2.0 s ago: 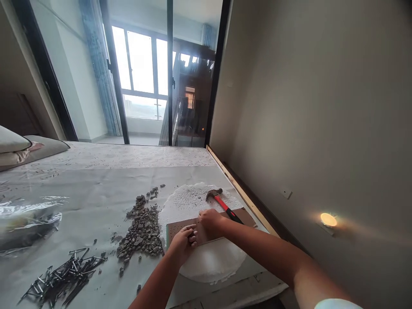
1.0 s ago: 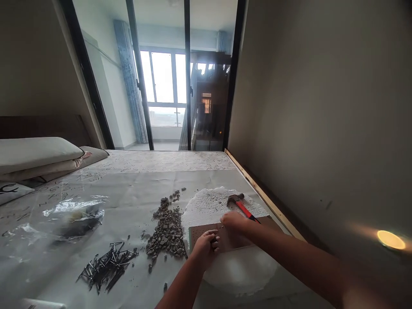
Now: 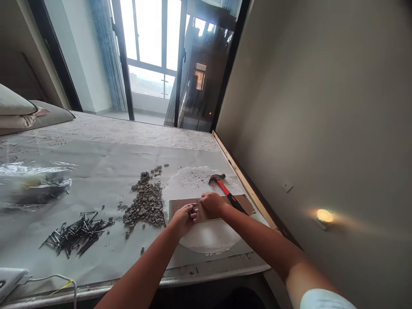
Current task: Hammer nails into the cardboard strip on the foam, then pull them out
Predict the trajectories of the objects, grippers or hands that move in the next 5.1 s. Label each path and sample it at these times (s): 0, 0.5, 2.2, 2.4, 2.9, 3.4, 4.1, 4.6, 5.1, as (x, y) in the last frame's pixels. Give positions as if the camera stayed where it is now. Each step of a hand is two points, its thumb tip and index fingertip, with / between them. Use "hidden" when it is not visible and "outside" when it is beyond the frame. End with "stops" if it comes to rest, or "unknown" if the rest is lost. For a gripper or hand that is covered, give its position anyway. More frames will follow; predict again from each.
right hand: (206, 204)/(205, 206) (203, 207)/(202, 205) (204, 194)/(203, 192) (202, 189)/(202, 190) (200, 196)/(200, 200) (201, 207)/(200, 207) (198, 210)/(200, 206) (198, 205)/(200, 204) (197, 201)/(200, 201)

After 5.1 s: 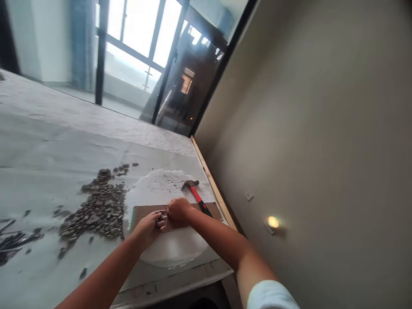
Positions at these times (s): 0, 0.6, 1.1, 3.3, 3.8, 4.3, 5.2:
red and black claw hammer: (200, 201) (200, 201) (200, 201) (205, 209) (200, 206) (202, 201) (213, 231)
small bunch of dark nails: (159, 221) (164, 216) (157, 222) hidden (84, 267) stops
left hand: (166, 214)/(166, 212) (166, 212)/(169, 208) (163, 215)/(163, 214) (97, 257)/(89, 254) unknown
right hand: (168, 211)/(172, 211) (172, 197)/(173, 201) (163, 215)/(163, 210) (218, 244)/(219, 228) (210, 232)/(211, 224) (209, 227)/(208, 223) (221, 280)/(222, 281)

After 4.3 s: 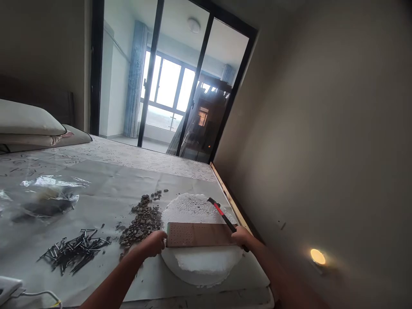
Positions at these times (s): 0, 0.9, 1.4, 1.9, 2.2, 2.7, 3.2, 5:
red and black claw hammer: (225, 218) (240, 237) (240, 238) (233, 232) (229, 227) (227, 226) (224, 233) (238, 274)
left hand: (168, 241)/(167, 243) (198, 221)/(198, 224) (199, 222)/(197, 225) (198, 225)/(195, 229) (198, 225)/(197, 228) (198, 225)/(197, 229) (198, 227)/(196, 229) (137, 269)/(138, 265)
right hand: (233, 241)/(232, 237) (243, 281)/(247, 289) (245, 284)/(249, 294) (238, 280)/(245, 287) (238, 274)/(244, 277) (236, 276)/(243, 276) (234, 281)/(241, 281) outside

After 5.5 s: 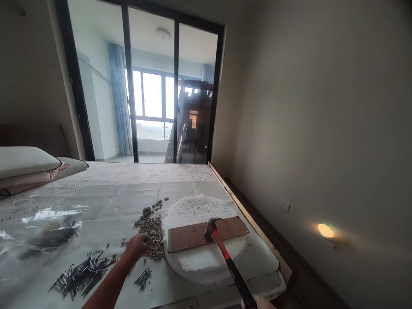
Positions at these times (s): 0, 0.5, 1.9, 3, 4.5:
red and black claw hammer: (227, 258) (231, 257) (236, 255) (218, 237) (218, 243)
dark steel nail: hidden (184, 221) (201, 226) (201, 229) (198, 228)
left hand: (152, 244)/(147, 247) (189, 220)/(186, 231) (203, 224)/(200, 231) (202, 226)/(200, 231) (198, 230)/(199, 228)
right hand: (236, 307)/(244, 305) (245, 304)/(244, 307) (253, 293)/(254, 307) (235, 274)/(235, 271) (238, 283)/(237, 278)

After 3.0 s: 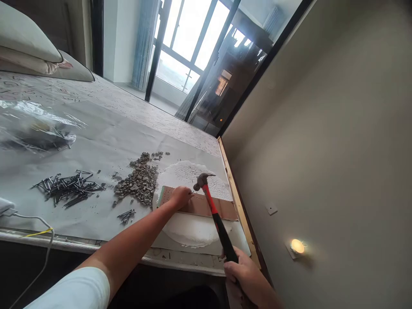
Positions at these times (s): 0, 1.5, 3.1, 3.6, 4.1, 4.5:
red and black claw hammer: (216, 216) (211, 221) (213, 246) (214, 245) (217, 246) (217, 243)
left hand: (194, 194)/(191, 197) (190, 196)/(191, 194) (125, 224)/(125, 221) (132, 200)/(130, 200) (134, 215)/(132, 214) (136, 210)/(133, 212)
right hand: (225, 262)/(223, 257) (221, 267)/(220, 260) (205, 300)/(205, 292) (208, 301)/(208, 291) (210, 300)/(209, 292) (211, 297)/(209, 291)

